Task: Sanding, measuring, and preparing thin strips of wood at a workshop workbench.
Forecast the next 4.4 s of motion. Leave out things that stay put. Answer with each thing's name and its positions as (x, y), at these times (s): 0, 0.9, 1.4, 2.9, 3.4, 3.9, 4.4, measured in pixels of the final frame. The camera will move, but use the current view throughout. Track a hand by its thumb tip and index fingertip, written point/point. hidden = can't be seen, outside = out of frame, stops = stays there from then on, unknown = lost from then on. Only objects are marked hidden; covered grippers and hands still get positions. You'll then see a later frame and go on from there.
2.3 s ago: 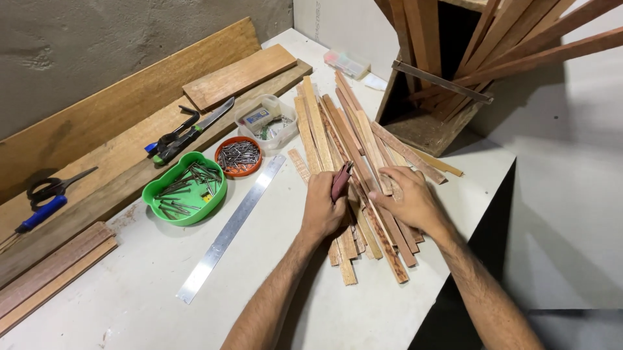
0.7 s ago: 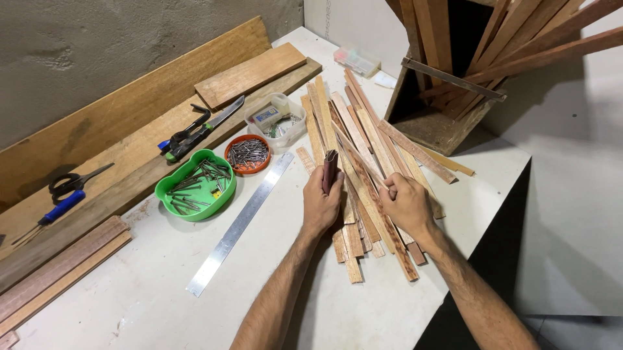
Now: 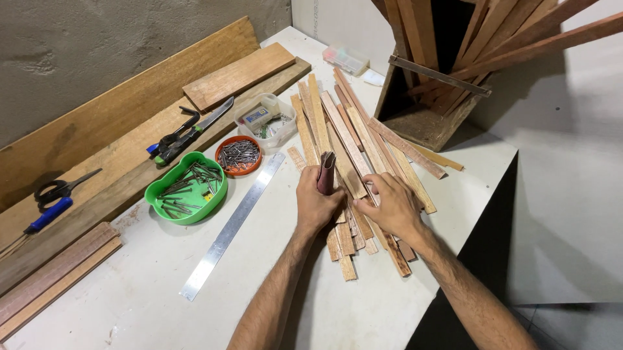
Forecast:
folded maroon sandpaper: (326, 173) (343, 182) (334, 177) outside outside outside outside
short thin wooden strip: hidden hidden (350, 165) outside outside outside outside
long pale wooden strip: (352, 156) (363, 165) (370, 168) (370, 168) hidden hidden hidden
pinkish-brown wooden strip: (408, 149) (405, 165) (403, 162) hidden hidden hidden hidden
left hand: (343, 189)/(329, 175) (350, 192)/(342, 181) (344, 189)/(343, 175) outside outside outside outside
right hand: (358, 204)/(367, 180) (374, 179)/(375, 166) (373, 183)/(369, 168) outside/(171, 347) outside outside outside

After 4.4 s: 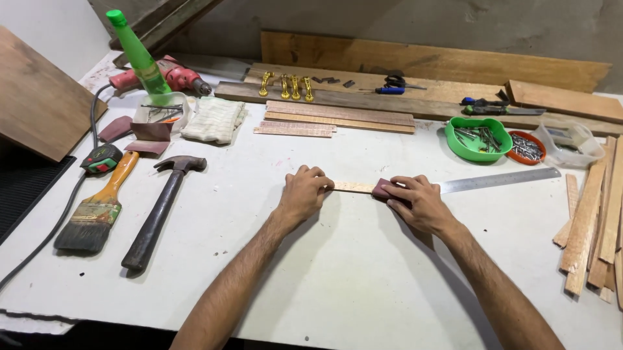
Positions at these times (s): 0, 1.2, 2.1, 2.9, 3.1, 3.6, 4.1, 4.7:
folded maroon sandpaper: (385, 190) (296, 174) (371, 166) (338, 172) (330, 171) (292, 163) (339, 153) (374, 169)
short thin wooden strip: (346, 187) (326, 167) (347, 172) (328, 173) (328, 173) (325, 165) (314, 169) (348, 176)
left hand: (325, 189)/(331, 190) (287, 177)/(287, 161) (324, 177)/(327, 171) (307, 174)/(312, 166) (280, 175)/(279, 167) (282, 177)/(277, 172) (313, 174)/(313, 159) (328, 179)/(329, 175)
right hand: (388, 205)/(384, 191) (301, 184)/(294, 174) (375, 176)/(365, 167) (342, 185)/(332, 178) (334, 180)/(325, 175) (295, 178)/(290, 169) (344, 159)/(336, 155) (374, 181)/(367, 175)

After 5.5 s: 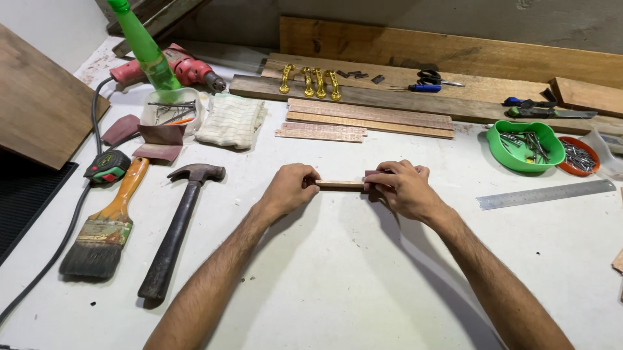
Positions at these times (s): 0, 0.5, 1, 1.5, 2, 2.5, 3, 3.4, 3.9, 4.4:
folded maroon sandpaper: (372, 182) (324, 178) (339, 185) (429, 197) (426, 195) (389, 191) (363, 185) (316, 175) (311, 173) (311, 171)
short thin wooden strip: (350, 185) (362, 186) (365, 193) (384, 198) (384, 200) (371, 194) (345, 187) (354, 188) stops
left hand: (316, 188)/(316, 182) (316, 185)/(314, 182) (322, 193)/(323, 179) (380, 205)/(378, 200) (381, 207)/(380, 203) (357, 193)/(357, 182) (295, 182)/(299, 185) (295, 183)/(305, 182) (304, 185)/(299, 171) (309, 183)/(296, 158)
right hand: (376, 192)/(367, 186) (328, 187)/(322, 178) (349, 193)/(339, 185) (436, 204)/(423, 195) (431, 203)/(420, 197) (393, 203)/(386, 194) (366, 194)/(358, 189) (318, 186)/(313, 177) (316, 180)/(311, 174) (310, 177)/(310, 170)

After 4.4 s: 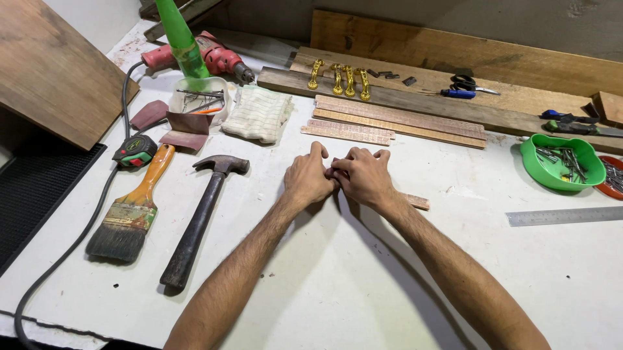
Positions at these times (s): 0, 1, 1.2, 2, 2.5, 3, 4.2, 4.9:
folded maroon sandpaper: (336, 171) (447, 199) (434, 192) (433, 196) (397, 188) (393, 186) (373, 169) (395, 189)
short thin wooden strip: (380, 193) (392, 194) (391, 194) (389, 194) (380, 193) (368, 186) (359, 185) (370, 220)
left hand: (333, 183)/(322, 157) (390, 198)/(391, 195) (392, 198)/(394, 195) (388, 200)/(389, 195) (393, 198)/(388, 187) (317, 171)/(321, 167) (352, 190)/(358, 173) (372, 218)/(365, 209)
right hand: (334, 177)/(334, 170) (445, 203)/(441, 195) (433, 198)/(433, 190) (431, 203)/(430, 196) (400, 198)/(400, 189) (391, 193)/(392, 186) (369, 166)/(373, 162) (394, 191)/(396, 186)

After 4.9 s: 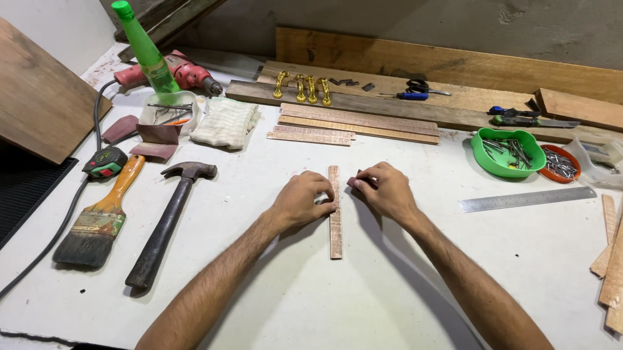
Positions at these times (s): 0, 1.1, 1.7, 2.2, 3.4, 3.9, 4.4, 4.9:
folded maroon sandpaper: (358, 182) (332, 170) (335, 156) (326, 164) (366, 193) (334, 189) (324, 190) (284, 172)
short thin wooden strip: (335, 212) (334, 217) (333, 212) (332, 215) (333, 200) (325, 197) (304, 184) (286, 184)
left hand: (337, 209)/(330, 202) (333, 215)/(321, 207) (334, 212)/(322, 204) (331, 214)/(323, 203) (314, 197)/(311, 192) (314, 194)/(312, 188) (278, 182)/(276, 177) (268, 175)/(275, 177)
right hand: (357, 184)/(359, 180) (329, 169)/(334, 168) (331, 156)/(338, 154) (323, 163)/(331, 163) (358, 196)/(361, 191) (328, 194)/(331, 189) (318, 198)/(320, 194) (280, 178)/(287, 175)

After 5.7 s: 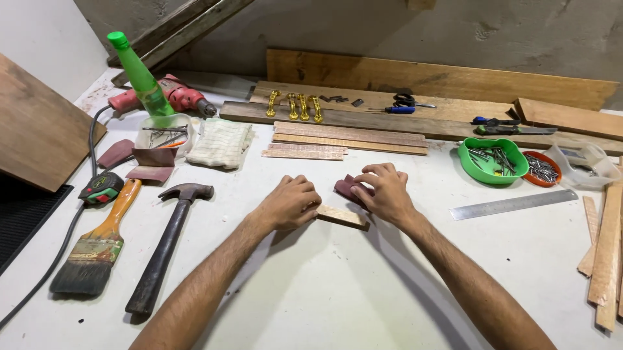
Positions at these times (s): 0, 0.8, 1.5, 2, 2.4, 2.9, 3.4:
short thin wooden strip: (329, 213) (302, 162) stops
left hand: (316, 212)/(315, 206) (279, 164)/(284, 154) (290, 169)/(273, 146) (280, 168)/(269, 147) (278, 168)/(268, 144) stops
right hand: (355, 191)/(357, 183) (326, 166)/(330, 160) (338, 169)/(343, 161) (338, 174)/(342, 167) (339, 172)/(343, 163) (339, 172)/(350, 148) (341, 173)/(352, 145)

